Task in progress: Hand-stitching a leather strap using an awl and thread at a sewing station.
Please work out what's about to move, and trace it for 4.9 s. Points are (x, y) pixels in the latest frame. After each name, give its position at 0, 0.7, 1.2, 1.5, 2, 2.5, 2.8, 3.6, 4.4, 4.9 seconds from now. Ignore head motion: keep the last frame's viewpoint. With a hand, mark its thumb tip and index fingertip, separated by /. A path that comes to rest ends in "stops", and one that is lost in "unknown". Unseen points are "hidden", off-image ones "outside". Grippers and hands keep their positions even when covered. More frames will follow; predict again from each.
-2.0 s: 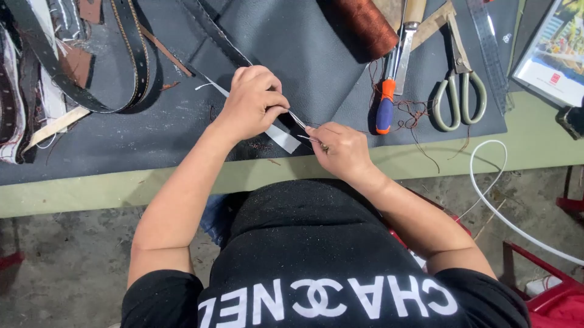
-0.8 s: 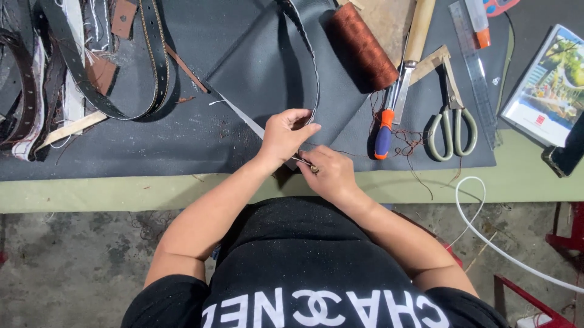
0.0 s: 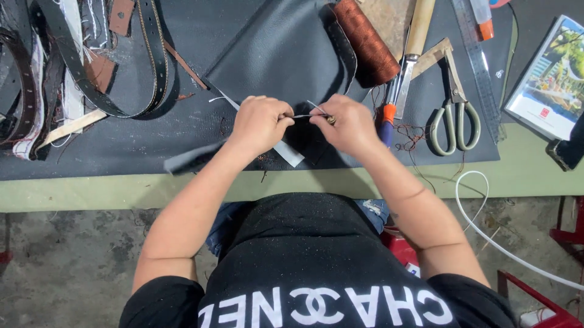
wooden-handled awl: (330, 119) (327, 121) (331, 137) (319, 145) (320, 146) (319, 145) (320, 145) (319, 144) (321, 133) (320, 135)
right hand: (313, 118)/(315, 114) (313, 117)/(315, 113) (329, 145)/(332, 126) (319, 150)/(316, 133) (320, 150)/(316, 134) (320, 151)/(315, 136) (321, 149)/(314, 135) (321, 149)/(314, 134) (321, 137)/(314, 124) (321, 139)/(314, 126)

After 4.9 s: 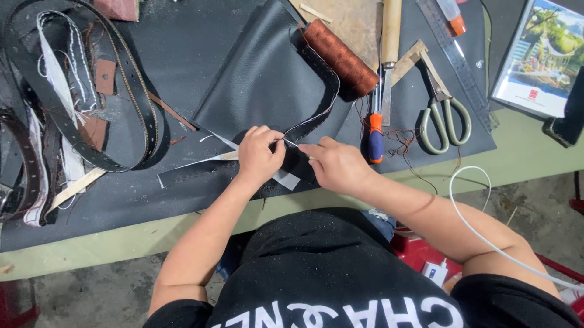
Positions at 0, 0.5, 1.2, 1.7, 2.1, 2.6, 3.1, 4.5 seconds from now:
black leather strap with white backing: (280, 141) (281, 139) (280, 140) (280, 136) (279, 134) (280, 134) (280, 133) (287, 155)
right hand: (312, 159)/(304, 148) (310, 160)/(300, 148) (309, 165)/(302, 151) (314, 159)/(304, 147) (306, 157)/(298, 146) (304, 159)/(294, 145) (304, 154)/(292, 142) (317, 171)/(306, 155)

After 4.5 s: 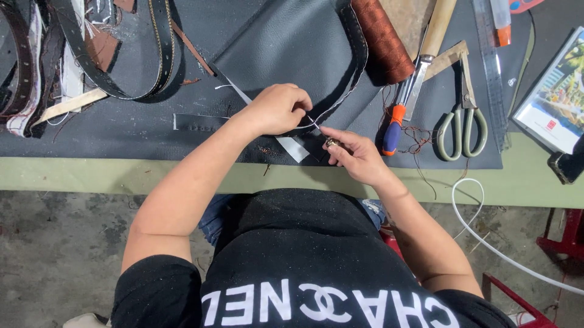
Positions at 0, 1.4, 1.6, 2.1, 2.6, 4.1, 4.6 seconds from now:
left hand: (302, 110)/(311, 109) (295, 111)/(306, 113) (297, 111)/(307, 114) (312, 114)/(309, 112) (312, 111)/(309, 119) (312, 116)/(309, 122) (312, 117)/(310, 122)

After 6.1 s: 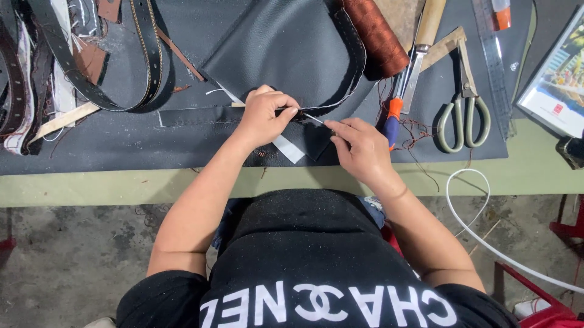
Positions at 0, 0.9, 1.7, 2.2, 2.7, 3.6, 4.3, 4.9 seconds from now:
black leather strap with white backing: (292, 113) (290, 114) (290, 114) (264, 97) (285, 102) (97, 66) (281, 84) (284, 75)
wooden-handled awl: (335, 130) (331, 129) (364, 139) (478, 147) (574, 154) (498, 128) (408, 136) (389, 139)
long brown thread: (413, 130) (413, 130) (361, 104) (391, 121) (410, 131) (330, 70) (346, 106) (346, 106)
left hand: (296, 108)/(297, 114) (292, 110)/(297, 112) (288, 114)/(288, 118) (259, 94)/(258, 102) (287, 103)/(287, 108) (111, 61)/(120, 71) (278, 98)/(279, 92) (282, 101)/(298, 87)
right hand: (334, 136)/(329, 124) (325, 131)/(322, 120) (364, 115)/(361, 105) unknown

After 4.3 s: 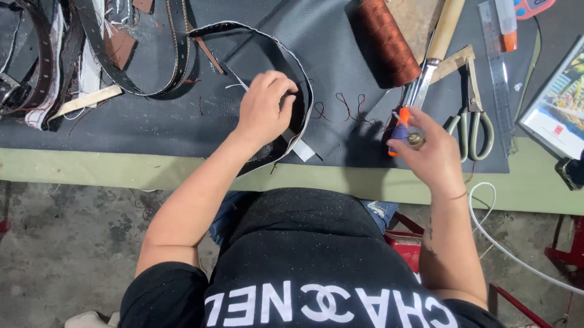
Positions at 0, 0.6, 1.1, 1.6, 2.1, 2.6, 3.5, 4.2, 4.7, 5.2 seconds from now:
black leather strap with white backing: (297, 82) (301, 75) (306, 76) (291, 89) (294, 101) (293, 102) (282, 80) (272, 51) (263, 25) (313, 109)
wooden-handled awl: (415, 140) (395, 145) (394, 148) (398, 147) (395, 151) (393, 151) hidden hidden (528, 124) (358, 129)
long brown thread: (351, 108) (351, 108) (351, 108) (351, 108) (351, 108) (351, 108) (446, 152) (448, 112) (451, 67) (321, 42)
left hand: (294, 95)/(295, 90) (296, 99)/(312, 87) (300, 100)/(319, 90) (305, 98)/(307, 95) (300, 107)/(299, 105) (300, 107)/(299, 98) (289, 81)/(286, 83) unknown
right hand: (389, 144)/(410, 110) (377, 142)/(399, 120) (377, 147)/(396, 125) (381, 146)/(399, 129) (383, 145)/(397, 136) (382, 146)/(396, 137) (582, 170)/(577, 170) unknown

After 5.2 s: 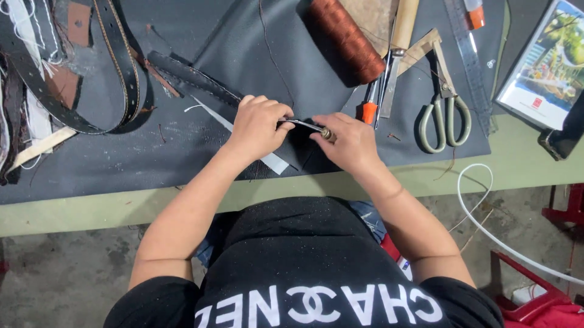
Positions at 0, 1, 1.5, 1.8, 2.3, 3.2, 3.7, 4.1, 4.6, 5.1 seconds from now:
wooden-handled awl: (327, 134) (338, 157) (311, 152) (310, 153) (310, 152) (310, 148) (311, 149) (314, 144) (313, 142) (317, 152)
right hand: (315, 133)/(315, 120) (316, 159)/(316, 134) (308, 158)/(303, 136) (306, 158)/(303, 135) (304, 158)/(304, 134) (308, 155)/(304, 132) (308, 155)/(302, 132) (313, 148)/(304, 128) (308, 147)/(303, 129) (311, 143)/(299, 129)

